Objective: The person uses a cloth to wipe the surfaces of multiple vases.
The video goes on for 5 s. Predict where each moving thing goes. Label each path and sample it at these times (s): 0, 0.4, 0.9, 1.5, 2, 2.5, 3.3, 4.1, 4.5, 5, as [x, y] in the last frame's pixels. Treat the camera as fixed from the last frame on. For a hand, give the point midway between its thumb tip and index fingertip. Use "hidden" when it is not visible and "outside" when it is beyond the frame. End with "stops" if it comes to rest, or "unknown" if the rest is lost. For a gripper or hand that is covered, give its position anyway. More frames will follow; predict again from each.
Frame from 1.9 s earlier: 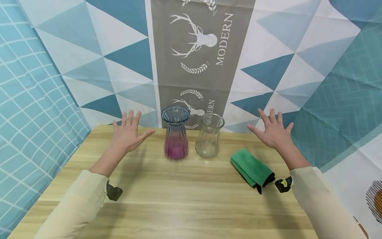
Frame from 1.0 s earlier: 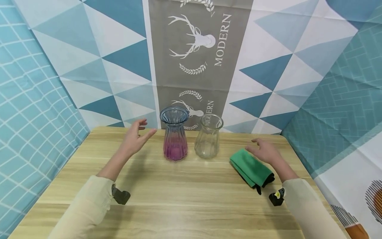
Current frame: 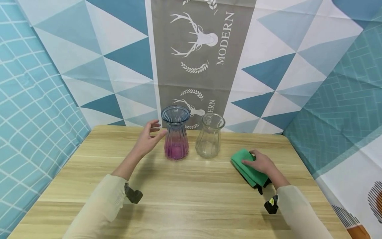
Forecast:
green cleaning cloth: [251, 170] [250, 170] [249, 170] [249, 170] [247, 171] [240, 166] [223, 155] [206, 141] [200, 136] [189, 137]
left hand: [158, 126] [161, 126] [164, 126] [166, 126] [167, 124] [167, 122] [168, 122] [167, 119] stops
right hand: [244, 158] [244, 158] [244, 160] [243, 160] [238, 159] [231, 155] [215, 146] [200, 134] [196, 129] [187, 133]

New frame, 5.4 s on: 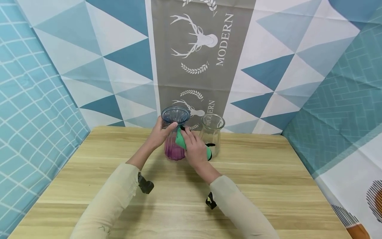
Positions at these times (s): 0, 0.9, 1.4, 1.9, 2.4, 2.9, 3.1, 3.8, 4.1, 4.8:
green cleaning cloth: [183, 141] [187, 154] [191, 162] [191, 139] [185, 141] [188, 151] [189, 154] [192, 154] [192, 141] [188, 141]
right hand: [182, 137] [181, 151] [185, 159] [189, 136] [182, 138] [183, 147] [184, 151] [188, 152] [189, 138] [184, 138]

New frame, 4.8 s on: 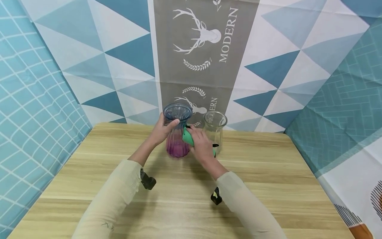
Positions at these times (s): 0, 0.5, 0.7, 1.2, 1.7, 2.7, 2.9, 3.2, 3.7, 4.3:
green cleaning cloth: [190, 139] [192, 146] [193, 149] [196, 154] [199, 139] [192, 140] [192, 143] [193, 147] [194, 152] [199, 149]
right hand: [186, 136] [188, 144] [189, 147] [191, 152] [194, 129] [189, 139] [189, 142] [190, 146] [191, 152] [193, 146]

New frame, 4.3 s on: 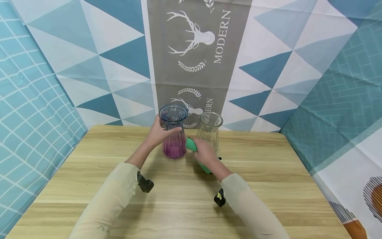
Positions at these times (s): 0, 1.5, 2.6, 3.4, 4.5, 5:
green cleaning cloth: [195, 149] [189, 135] [190, 150] [195, 156] [191, 144] [195, 155]
right hand: [189, 147] [186, 131] [189, 150] [190, 153] [186, 138] [188, 148]

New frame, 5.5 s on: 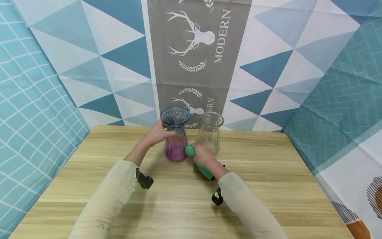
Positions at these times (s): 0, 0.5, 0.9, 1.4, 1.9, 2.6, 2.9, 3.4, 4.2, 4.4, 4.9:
green cleaning cloth: [197, 161] [200, 160] [199, 148] [194, 140] [192, 144] [196, 157] [197, 159] [198, 162] [197, 147] [195, 140] [192, 141]
right hand: [191, 156] [192, 152] [192, 135] [190, 126] [186, 131] [189, 146] [190, 150] [191, 156] [191, 133] [191, 126] [187, 128]

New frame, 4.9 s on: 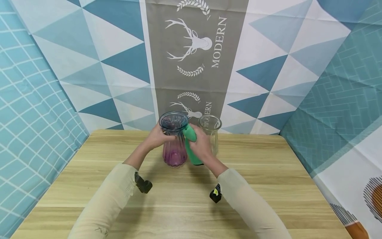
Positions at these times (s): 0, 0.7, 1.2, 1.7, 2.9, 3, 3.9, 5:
green cleaning cloth: [190, 144] [193, 154] [195, 161] [197, 165] [196, 151] [196, 149] [190, 146] [194, 155]
right hand: [185, 131] [186, 142] [187, 150] [189, 157] [191, 137] [190, 135] [185, 134] [187, 144]

